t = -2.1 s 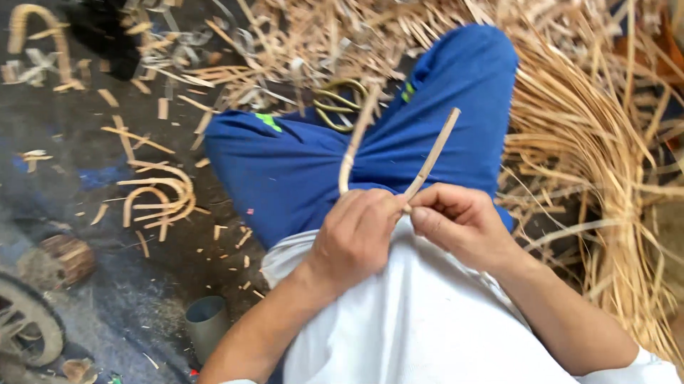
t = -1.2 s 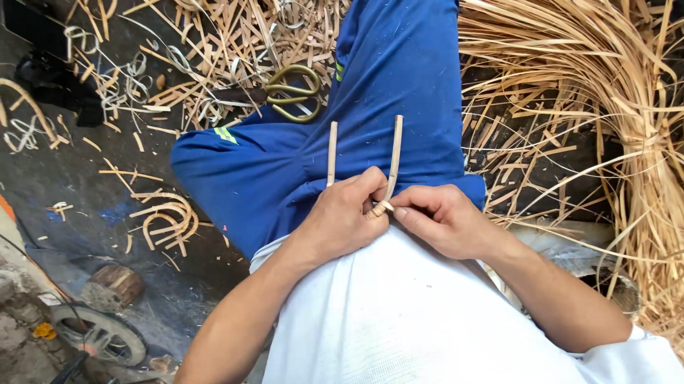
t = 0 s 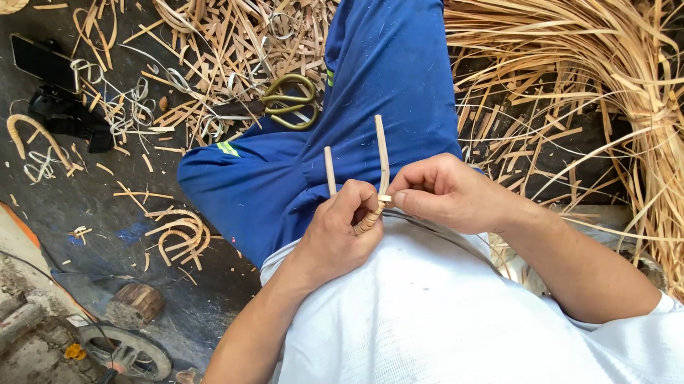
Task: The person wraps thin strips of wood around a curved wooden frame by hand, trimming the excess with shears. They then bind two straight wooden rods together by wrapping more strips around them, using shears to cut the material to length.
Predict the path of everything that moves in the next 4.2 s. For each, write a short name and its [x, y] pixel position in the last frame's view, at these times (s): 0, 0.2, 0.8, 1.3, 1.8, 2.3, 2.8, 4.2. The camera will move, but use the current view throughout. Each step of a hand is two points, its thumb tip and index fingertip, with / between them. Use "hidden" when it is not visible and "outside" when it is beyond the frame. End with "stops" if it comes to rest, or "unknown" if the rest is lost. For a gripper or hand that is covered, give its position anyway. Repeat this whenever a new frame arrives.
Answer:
U-shaped wooden frame: [369, 220] [366, 221] [371, 218] [384, 202] [379, 214] [383, 214] [380, 203] [380, 221]
thin wooden binding strip: [386, 198] [383, 202] [385, 205] [396, 196] [402, 199] [407, 203] [397, 197] [384, 215]
left hand: [376, 217]/[370, 202] [372, 218]/[369, 205] [380, 218]/[368, 194] [394, 202]/[383, 187] [394, 216]/[382, 189] [384, 213]/[366, 224] [383, 203]/[370, 204] [379, 219]/[366, 230]
right hand: [398, 199]/[391, 210] [394, 204]/[388, 214] [396, 207]/[385, 211] [407, 200]/[394, 200] [415, 199]/[400, 200] [424, 206]/[409, 203] [411, 201]/[396, 198] [394, 224]/[382, 205]

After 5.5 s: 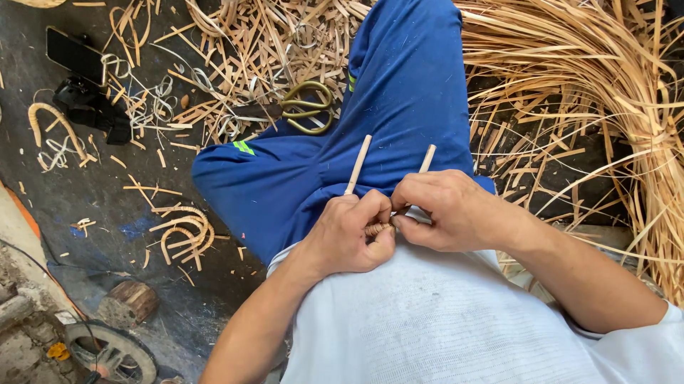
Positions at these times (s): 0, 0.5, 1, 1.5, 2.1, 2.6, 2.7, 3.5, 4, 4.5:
U-shaped wooden frame: [374, 229] [341, 195] [309, 186] [313, 181] [323, 191] [310, 181] [308, 185] [329, 207] [349, 196] [345, 187]
thin wooden binding strip: [393, 215] [354, 194] [315, 173] [317, 168] [329, 178] [344, 145] [357, 143] [375, 187] [433, 166] [443, 156]
left hand: [386, 229]/[382, 218] [338, 194]/[332, 190] [303, 168]/[306, 174] [301, 169]/[308, 175] [312, 180]/[313, 183] [301, 173]/[302, 178] [297, 177]/[299, 182] [315, 192]/[314, 199] [333, 189]/[339, 195] [333, 188]/[337, 176]
right hand: [401, 222]/[404, 211] [358, 211]/[346, 188] [326, 180]/[320, 167] [333, 180]/[323, 165] [335, 184]/[330, 168] [345, 206]/[333, 189] [347, 201]/[338, 176] [391, 189]/[367, 169] [372, 208]/[374, 215] [370, 200]/[373, 212]

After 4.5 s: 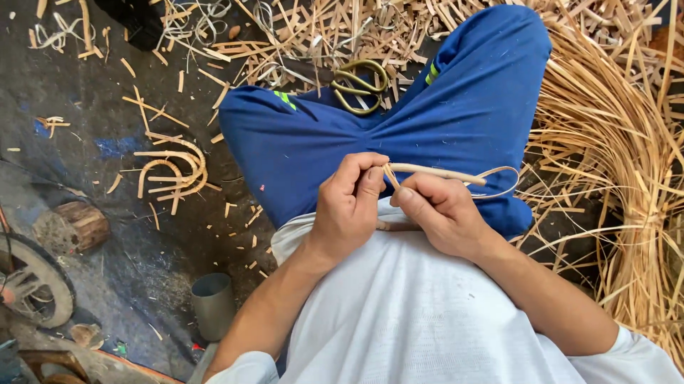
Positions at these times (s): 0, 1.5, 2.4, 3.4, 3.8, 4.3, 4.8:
U-shaped wooden frame: [389, 173] [405, 175] [395, 187] [399, 186] [397, 196] [397, 200] [391, 169]
thin wooden binding strip: [492, 173] [472, 174] [488, 175] [483, 181] [490, 175] [482, 158] [488, 150]
left hand: [378, 170]/[383, 160] [398, 189]/[405, 171] [402, 192]/[394, 174] [405, 187]/[401, 178] [410, 193]/[406, 183] [394, 209]/[392, 193] [385, 172]/[393, 157]
right hand: [403, 194]/[399, 206] [417, 210]/[400, 173] [415, 189]/[400, 186] [412, 192]/[402, 190] [422, 195]/[409, 198] [415, 206]/[413, 207] [407, 165]/[399, 171]

